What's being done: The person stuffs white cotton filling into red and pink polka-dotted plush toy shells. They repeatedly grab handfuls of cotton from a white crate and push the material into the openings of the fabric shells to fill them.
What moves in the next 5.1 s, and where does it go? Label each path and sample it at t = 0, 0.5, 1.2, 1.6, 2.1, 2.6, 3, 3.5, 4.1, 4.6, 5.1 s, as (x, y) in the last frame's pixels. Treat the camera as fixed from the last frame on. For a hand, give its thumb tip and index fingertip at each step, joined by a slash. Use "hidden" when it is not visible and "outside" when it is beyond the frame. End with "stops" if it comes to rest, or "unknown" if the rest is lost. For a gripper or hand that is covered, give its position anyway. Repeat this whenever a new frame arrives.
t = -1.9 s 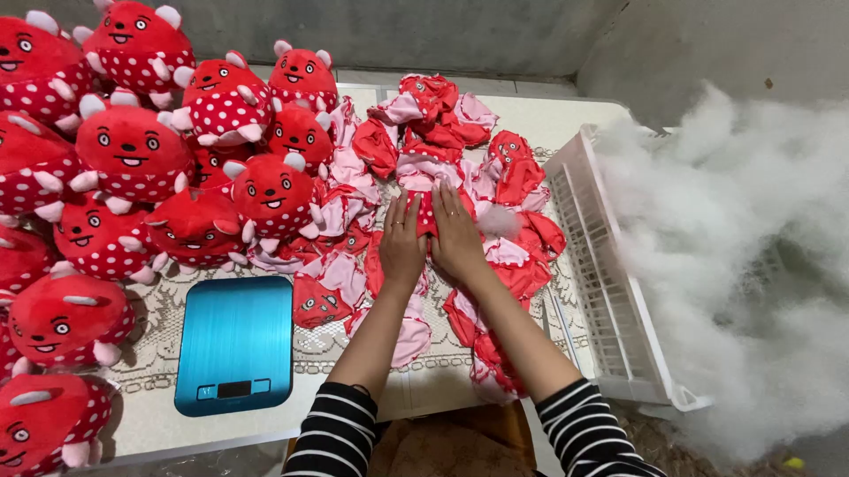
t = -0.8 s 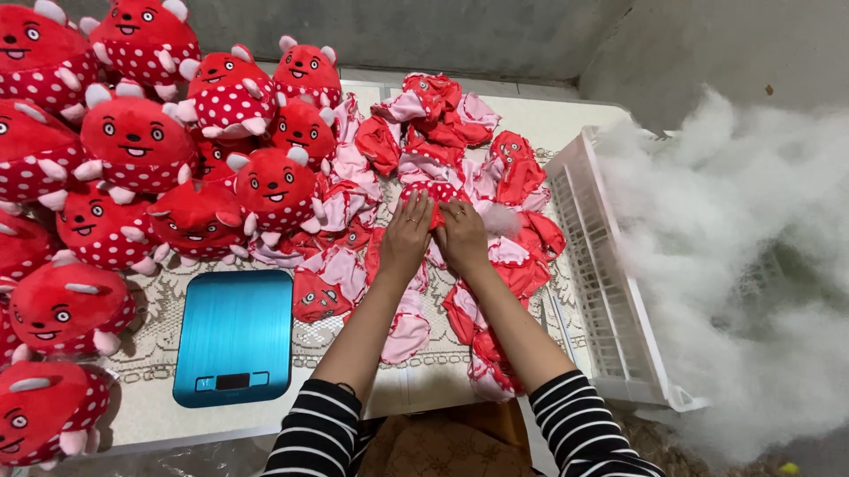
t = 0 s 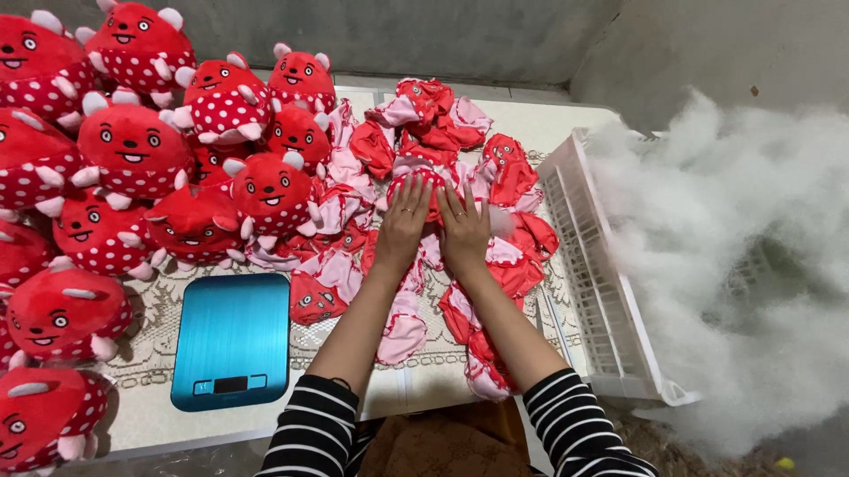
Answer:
red polka-dot plush shell: (430, 199) (429, 204) (417, 210) (417, 206) (412, 208) (414, 208) (412, 209) (418, 207) (410, 208) (410, 208) (419, 204)
small white cotton tuft: (500, 221) (500, 221) (500, 221) (500, 221) (500, 221) (500, 221) (500, 221) (500, 221) (492, 218) (455, 220) (411, 222)
left hand: (424, 206)/(433, 183) (411, 215)/(424, 192) (397, 230)/(410, 217) (407, 217)/(413, 203) (402, 229)/(401, 214) (405, 215)/(407, 211) (399, 226)/(401, 215) (420, 224)/(416, 206) (479, 226)/(489, 201) (441, 215)/(445, 202) (403, 222)/(398, 194)
right hand: (442, 221)/(437, 187) (437, 225)/(436, 216) (419, 222)/(418, 216) (418, 217)/(429, 219) (414, 218)/(410, 213) (418, 227)/(414, 213) (416, 218)/(410, 210) (427, 232)/(418, 205) (493, 222)/(492, 213) (457, 218)/(450, 205) (418, 232)/(416, 221)

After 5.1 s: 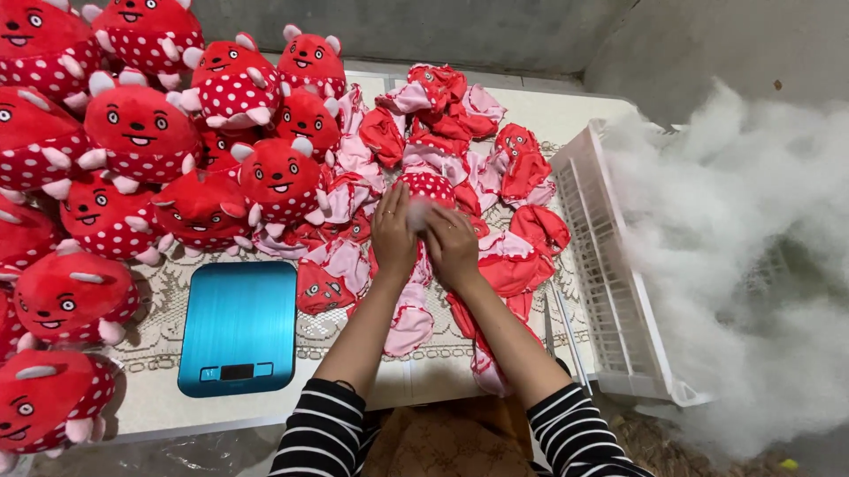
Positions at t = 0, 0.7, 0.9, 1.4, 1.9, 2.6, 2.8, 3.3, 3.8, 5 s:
left hand: (410, 214)/(406, 186) (413, 218)/(412, 192) (414, 218)/(412, 193) (419, 223)/(419, 200) (418, 227)/(423, 190) (416, 223)/(421, 200) (413, 223)/(419, 188) (409, 226)/(419, 194) (420, 220)/(421, 192) (427, 216)/(419, 203)
right hand: (425, 225)/(424, 214) (422, 220)/(415, 191) (427, 236)/(419, 222) (427, 195)/(417, 174) (449, 213)/(431, 177) (427, 189)/(414, 167) (437, 223)/(416, 179) (428, 194)/(413, 161) (422, 242)/(437, 190) (428, 214)/(427, 202)

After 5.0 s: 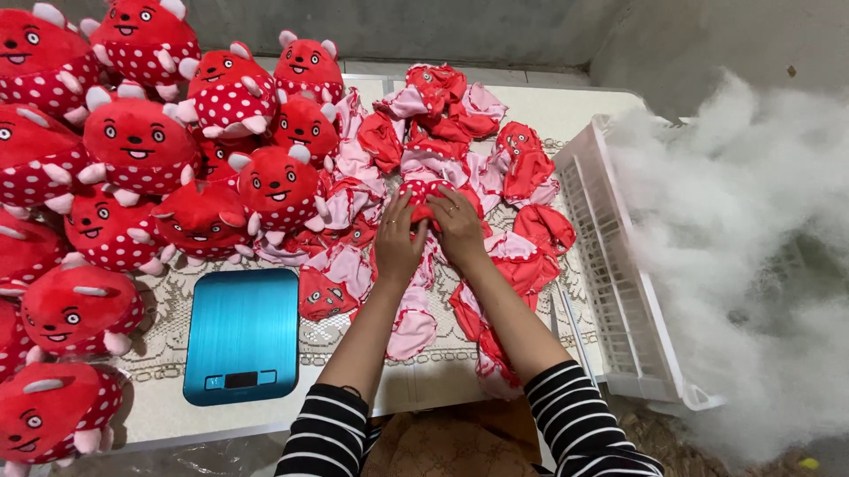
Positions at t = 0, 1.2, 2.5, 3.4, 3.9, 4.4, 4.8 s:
large white cotton clump: hidden hidden hidden hidden (660, 235) (643, 236) (633, 233)
left hand: (426, 218)/(417, 205) (416, 218)/(421, 201) (429, 219)/(424, 201) (643, 239)/(675, 199) (653, 220)/(662, 219) (632, 223)/(683, 197) (634, 228)/(637, 225)
right hand: (427, 215)/(426, 204) (439, 205)/(430, 192) (440, 218)/(432, 192) (662, 250)/(667, 228) (638, 251)/(706, 199) (648, 261)/(654, 232) (652, 250)/(659, 225)

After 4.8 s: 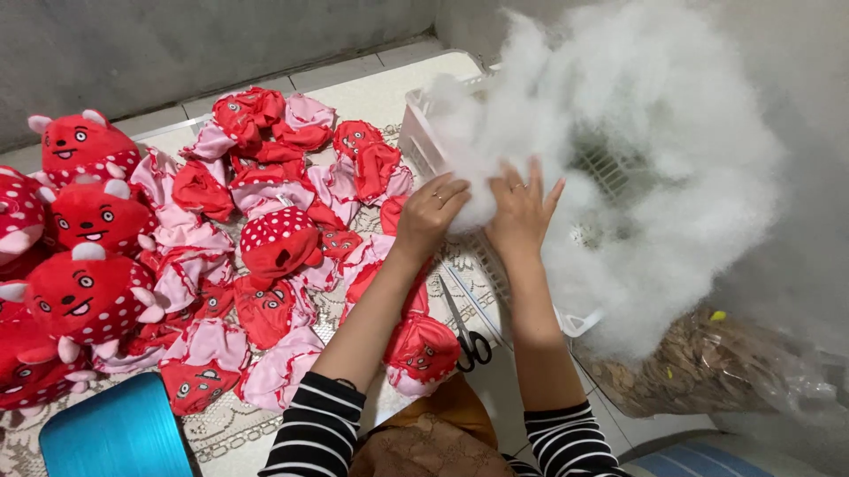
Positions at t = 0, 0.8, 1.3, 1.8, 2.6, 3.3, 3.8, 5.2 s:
large white cotton clump: (471, 201) (445, 205) (420, 206) (370, 237) (375, 214) (392, 205) stops
small white cotton tuft: hidden hidden hidden hidden hidden (330, 233) (329, 240) (310, 250)
left hand: (466, 198)/(468, 195) (451, 207)/(453, 207) (403, 200)/(407, 199) (367, 225)/(372, 225) (332, 224)/(331, 216) (309, 229)/(310, 226) (311, 223)/(311, 221) (318, 244)/(297, 229)
right hand: (498, 209)/(491, 185) (475, 189)/(461, 180) (554, 192)/(544, 187) (376, 275)/(349, 195) (349, 221)/(316, 194) (383, 234)/(373, 179) (355, 245)/(323, 206) (296, 262)/(291, 208)

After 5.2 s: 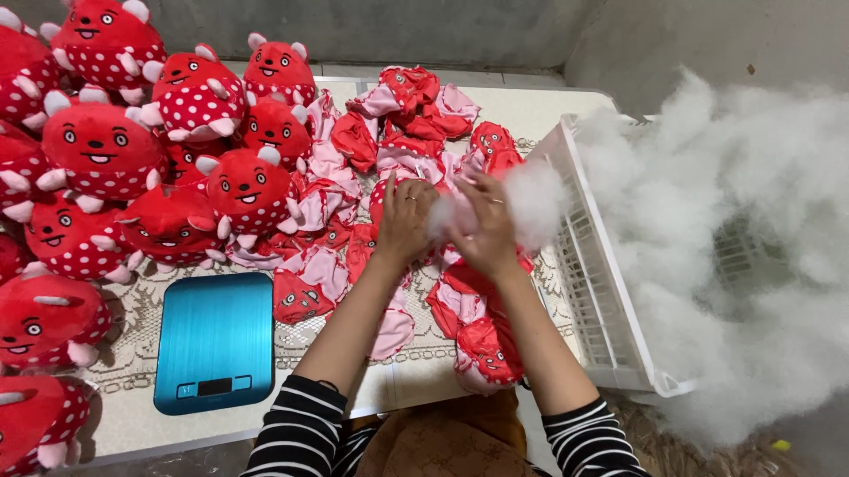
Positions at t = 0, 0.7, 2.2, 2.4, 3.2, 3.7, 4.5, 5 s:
red polka-dot plush shell: (383, 204) (409, 198) (400, 200) (398, 201) (397, 201) (405, 204) (398, 206) (396, 201)
small white cotton tuft: (446, 217) (407, 207) hidden hidden hidden hidden hidden hidden
left hand: (450, 215)/(435, 196) (393, 212)/(387, 185) (396, 219)/(394, 193) (394, 218)/(391, 191) (397, 219)/(395, 192) (395, 219)/(392, 191) (393, 218)/(389, 193) (397, 221)/(397, 196)
right hand: (436, 222)/(451, 174) (402, 227)/(396, 208) (399, 188)/(394, 176) (394, 196)/(389, 177) (399, 191)/(389, 181) (401, 225)/(395, 190) (400, 209)/(395, 195) (403, 200)/(401, 189)

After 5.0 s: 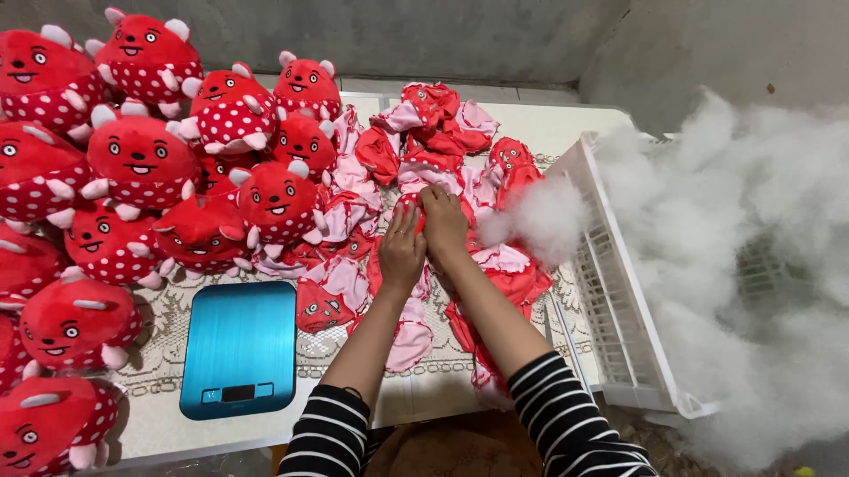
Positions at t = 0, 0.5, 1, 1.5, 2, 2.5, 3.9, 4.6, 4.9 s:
small white cotton tuft: hidden hidden hidden hidden hidden hidden (484, 225) (419, 224) (429, 230)
left hand: (419, 232)/(419, 208) (420, 232)/(422, 208) (419, 234)/(418, 211) (412, 246)/(417, 203) (414, 237)/(421, 214) (414, 234)/(414, 224) (484, 221)/(469, 214) (418, 237)/(406, 200) (414, 232)/(409, 202)
right hand: (425, 212)/(423, 201) (425, 232)/(418, 212) (418, 211)/(415, 199) (424, 255)/(433, 212) (428, 220)/(431, 223) (426, 228)/(421, 216) (501, 234)/(501, 217) (433, 234)/(430, 221) (433, 239)/(438, 235)

